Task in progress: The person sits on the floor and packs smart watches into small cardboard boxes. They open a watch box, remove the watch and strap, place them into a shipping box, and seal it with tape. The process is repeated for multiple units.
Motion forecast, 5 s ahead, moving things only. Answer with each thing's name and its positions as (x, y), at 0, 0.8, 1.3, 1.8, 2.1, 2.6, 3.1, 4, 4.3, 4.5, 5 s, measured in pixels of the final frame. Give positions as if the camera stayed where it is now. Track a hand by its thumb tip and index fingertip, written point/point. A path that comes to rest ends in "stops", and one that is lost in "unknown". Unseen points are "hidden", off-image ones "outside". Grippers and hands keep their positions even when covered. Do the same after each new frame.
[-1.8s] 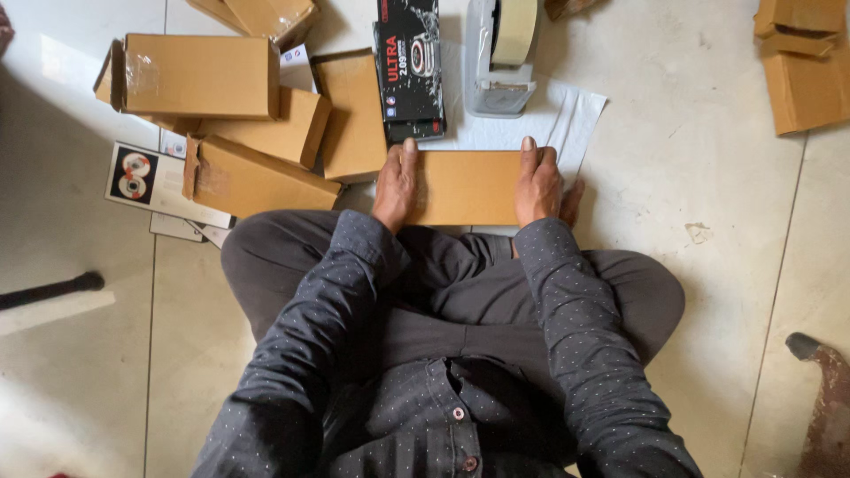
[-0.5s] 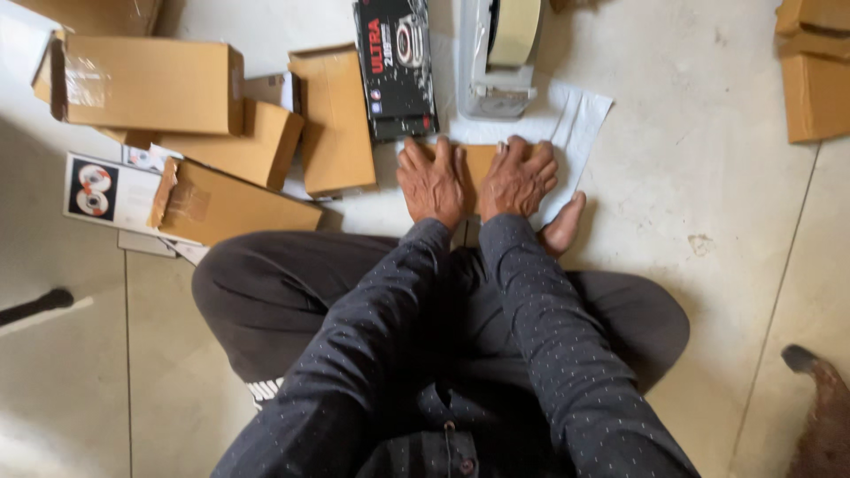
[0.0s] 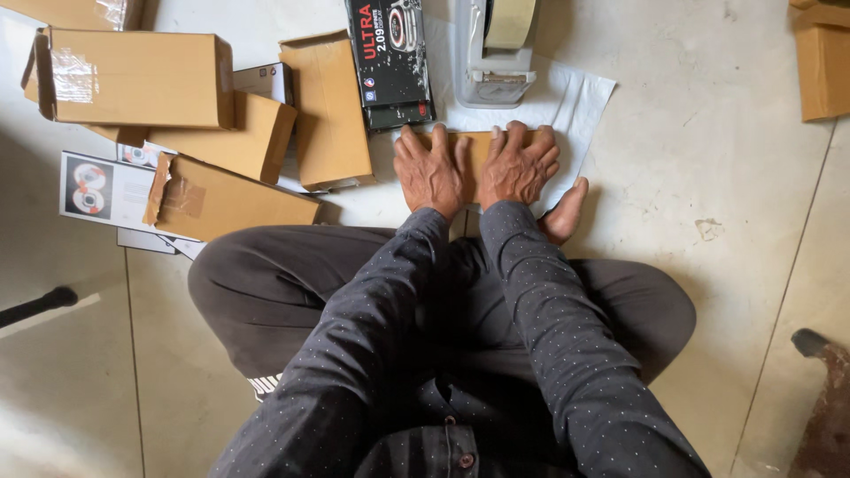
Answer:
sealed brown cardboard box: (474, 166) (473, 270) (472, 218) (479, 206) (484, 210) (488, 208) (485, 227) (485, 325) (493, 361) (486, 327) (431, 364)
left hand: (462, 143)/(439, 128) (436, 181)/(407, 164) (455, 165)/(430, 163) (454, 157)/(430, 157) (460, 159)/(431, 160) (449, 157)/(430, 158) (439, 163)/(428, 163) (398, 175)/(399, 163) (411, 183)/(407, 156) (395, 179)/(370, 160) (433, 237)/(417, 206)
right hand: (496, 135)/(513, 134) (487, 178)/(552, 162) (475, 170)/(514, 165) (489, 160)/(509, 158) (487, 160)/(511, 161) (486, 161)/(510, 164) (485, 168)/(515, 160) (513, 188)/(523, 177) (537, 196)/(544, 191) (545, 191)/(541, 186) (476, 214)/(476, 180)

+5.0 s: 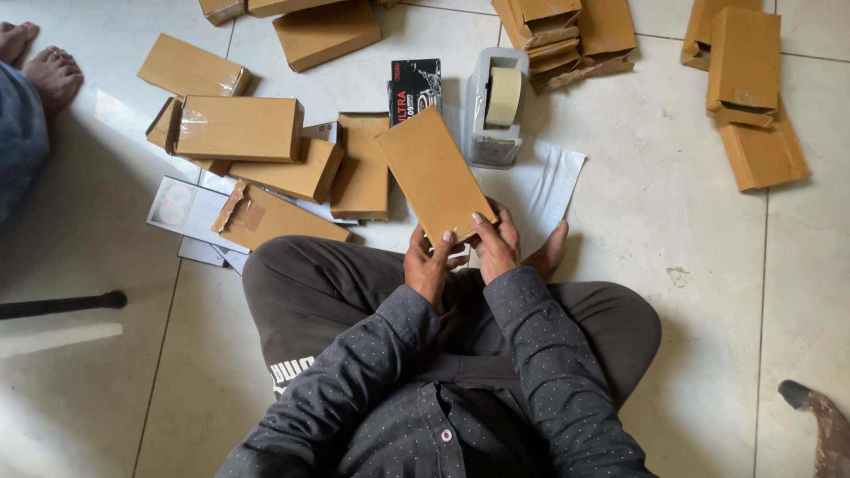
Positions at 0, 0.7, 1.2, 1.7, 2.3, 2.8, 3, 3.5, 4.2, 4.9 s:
sealed brown cardboard box: (434, 177) (417, 28) (289, 65) stops
black ULTRA watch box lid: (416, 90) (416, 90) (435, 102) (436, 121) (454, 194) (468, 195) (480, 197) (492, 202) (475, 173) (430, 198)
white watch box tray: hidden hidden hidden hidden (469, 203) (477, 206) (486, 212) (504, 213) (517, 193) (507, 191)
white charging cable: hidden hidden hidden hidden hidden hidden hidden hidden (505, 192) (501, 216)
left hand: (447, 235)/(436, 219) (397, 81)/(403, 81) (444, 133)/(396, 109) (452, 162)/(408, 131) (458, 209)/(454, 213) (463, 209)/(456, 204) (473, 220)/(465, 210) (493, 219)/(479, 192) (484, 218)/(462, 171) (452, 228)/(445, 206)
right hand: (479, 217)/(480, 198) (465, 225)/(459, 228) (462, 228)/(459, 231) (480, 214)/(477, 220) (487, 211)/(488, 198) (469, 211)/(489, 206) (475, 211)/(498, 200) (519, 211)/(497, 205) (521, 209)/(531, 199) (519, 200)/(531, 196)

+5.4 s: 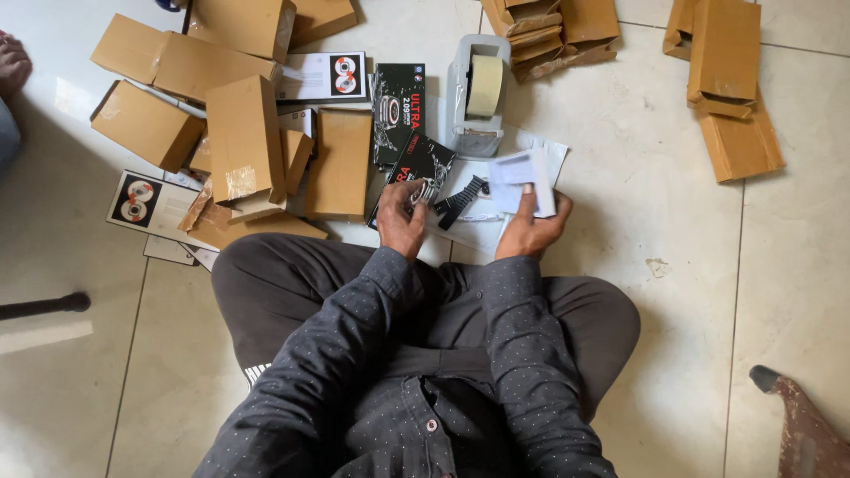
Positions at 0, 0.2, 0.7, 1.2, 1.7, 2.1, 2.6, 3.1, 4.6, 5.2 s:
black ULTRA watch box lid: (416, 179) (418, 160) stops
white watch box tray: (522, 183) (510, 180) (361, 163) (393, 185) (410, 190) (446, 216) (447, 208) (449, 207) (449, 208) (463, 220)
smart watch body: hidden hidden (489, 181) (497, 177) (503, 159) (487, 158) (480, 153) (508, 168) (514, 173) (483, 176)
left hand: (421, 200)/(419, 184) (453, 216)/(446, 228) (332, 165)/(334, 159) (378, 167)/(380, 178) (392, 177)/(394, 170) (431, 205)/(438, 198) (437, 197)/(445, 185) (438, 197)/(442, 190) (438, 197)/(443, 190) (454, 211)/(454, 206)
right hand: (530, 184)/(545, 185) (536, 190)/(548, 182) (421, 247)/(422, 239) (493, 192)/(495, 168) (520, 162)/(504, 152) (524, 137)/(487, 141) (527, 131)/(483, 138) (536, 137)/(496, 161) (529, 146)/(504, 162) (490, 159)/(480, 174)

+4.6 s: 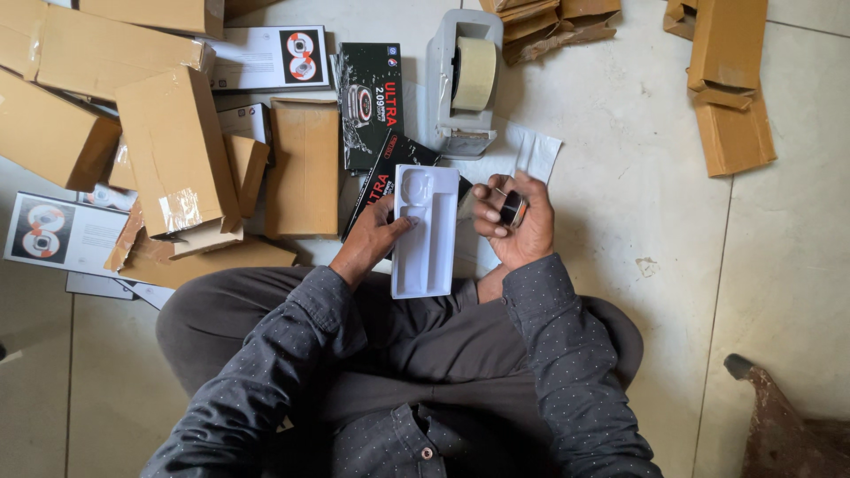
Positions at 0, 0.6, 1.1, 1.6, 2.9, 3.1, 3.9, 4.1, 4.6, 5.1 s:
white watch box tray: (425, 231) (441, 244) (440, 244) (438, 250) (389, 195) (385, 196) (397, 205) (405, 203) (395, 199) (387, 198)
smart watch body: (511, 208) (471, 204) (476, 200) (464, 210) (361, 149) (356, 153) (375, 157) (385, 155) (369, 151) (358, 152)
long black watch strap: (443, 206) (443, 206) (443, 206) (443, 206) (443, 206) (443, 206) (471, 195) (449, 211) (414, 208) (406, 207)
left hand: (412, 220)/(415, 208) (431, 237)/(429, 226) (432, 235)/(433, 218) (439, 229)/(436, 204) (357, 169)/(367, 182) (353, 169)/(360, 185) (370, 171)/(376, 185) (379, 171)/(386, 183) (363, 168)/(368, 178) (354, 169)/(358, 178)
right hand: (526, 172)/(495, 188) (477, 181)/(463, 196) (457, 199)/(466, 190) (462, 204)/(466, 180) (482, 192)/(489, 192) (461, 199)/(474, 205) (467, 198)/(479, 197) (452, 211)/(460, 209) (455, 182)/(468, 201) (451, 200)/(461, 199)

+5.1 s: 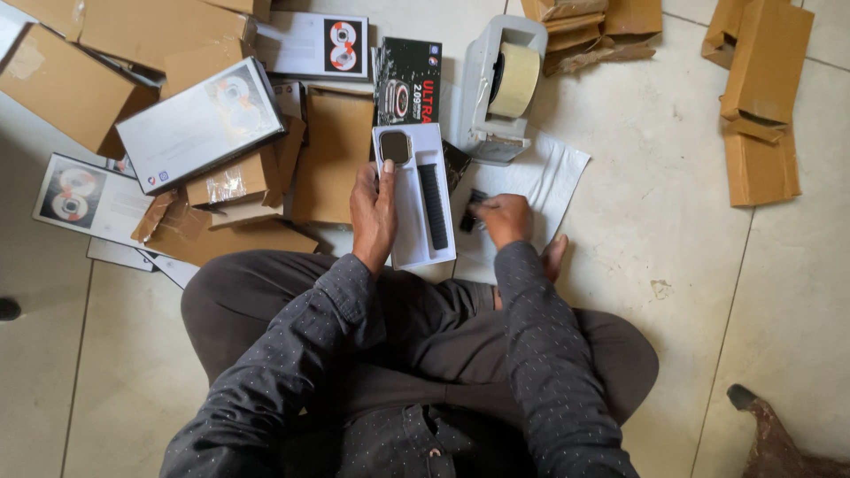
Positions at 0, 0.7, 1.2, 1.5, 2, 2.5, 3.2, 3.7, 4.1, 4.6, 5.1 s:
black ULTRA watch box lid: (454, 163) (454, 163) (454, 163) (454, 163) hidden hidden (438, 198) (610, 150) (492, 235) (474, 236) (441, 210)
white watch box tray: (416, 195) (437, 206) (426, 198) (430, 200) (425, 197) (427, 186) (342, 147) (323, 138) (443, 241) (427, 289) hidden
smart watch body: (394, 147) (431, 157) (410, 151) (414, 152) (415, 149) (403, 139) (293, 117) (269, 111) (459, 184) hidden hidden
long black watch strap: (433, 206) (449, 241) (447, 232) (448, 233) (442, 232) (440, 178) (379, 159) (363, 149) hidden hidden hidden
black watch strap with buckle: (471, 212) (451, 214) (443, 204) (444, 205) (433, 204) (432, 171) (367, 144) (351, 132) hidden hidden hidden
white charging cable: hidden hidden (507, 207) (496, 202) (482, 178) (410, 189) (360, 181) (347, 172) hidden hidden hidden
left hand: (388, 163)/(389, 173) (420, 171)/(418, 186) (402, 167)/(406, 179) (406, 167)/(406, 184) (405, 162)/(405, 174) (395, 159)/(402, 169) (297, 144)/(311, 145) (285, 145)/(299, 145) (447, 203)/(457, 213) (471, 208)/(465, 193) (401, 156)/(392, 144)
right hand: (474, 204)/(484, 204) (456, 210)/(466, 207) (534, 206)/(550, 201) (502, 211)/(508, 203) (486, 179)/(505, 152) (420, 198)/(430, 205) (452, 199)/(453, 193) (586, 179)/(604, 173) (530, 227)/(522, 211) (492, 234)/(502, 206) (501, 249)/(509, 229)

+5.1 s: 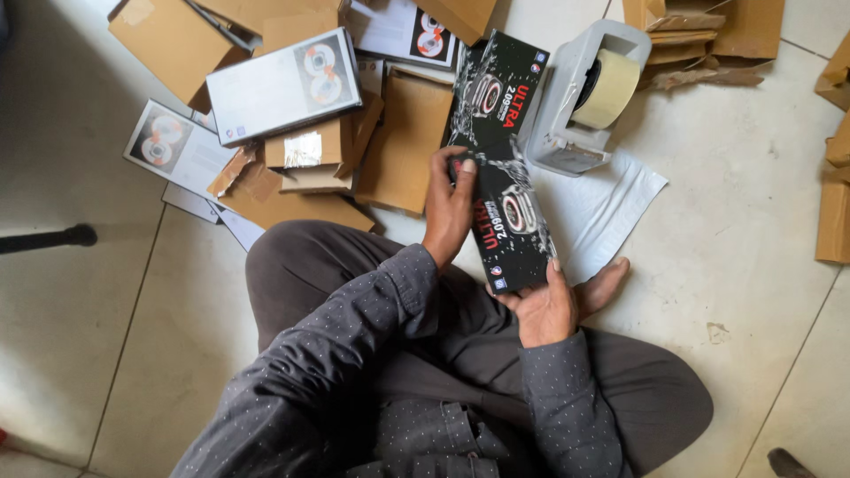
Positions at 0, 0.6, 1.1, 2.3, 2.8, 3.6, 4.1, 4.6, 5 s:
black ULTRA watch box lid: (505, 219) (530, 258) (674, 234) (467, 253) (488, 243) (480, 232) (490, 231) (504, 238) (546, 279)
black ULTRA watch box: (497, 96) (497, 96) (497, 81) (504, 119) stops
open brown cardboard box: (405, 141) (405, 141) (405, 141) (405, 141) (405, 141) (405, 141) (405, 141) (415, 157) (549, 262)
left hand: (471, 161)/(464, 148) (524, 202)/(523, 177) (495, 152)/(497, 86) (474, 213)/(469, 216) (479, 207)/(462, 203) (465, 167)/(454, 191) (483, 171)/(466, 190) (396, 194)/(407, 138) (462, 227)/(454, 172)
right hand: (558, 267)/(568, 248) (545, 262)/(543, 250) (685, 248)/(680, 227) (548, 238)/(543, 245) (535, 246)/(537, 246) (517, 256)/(523, 250) (501, 254)/(528, 234) (507, 258)/(527, 239) (508, 292)/(580, 228)

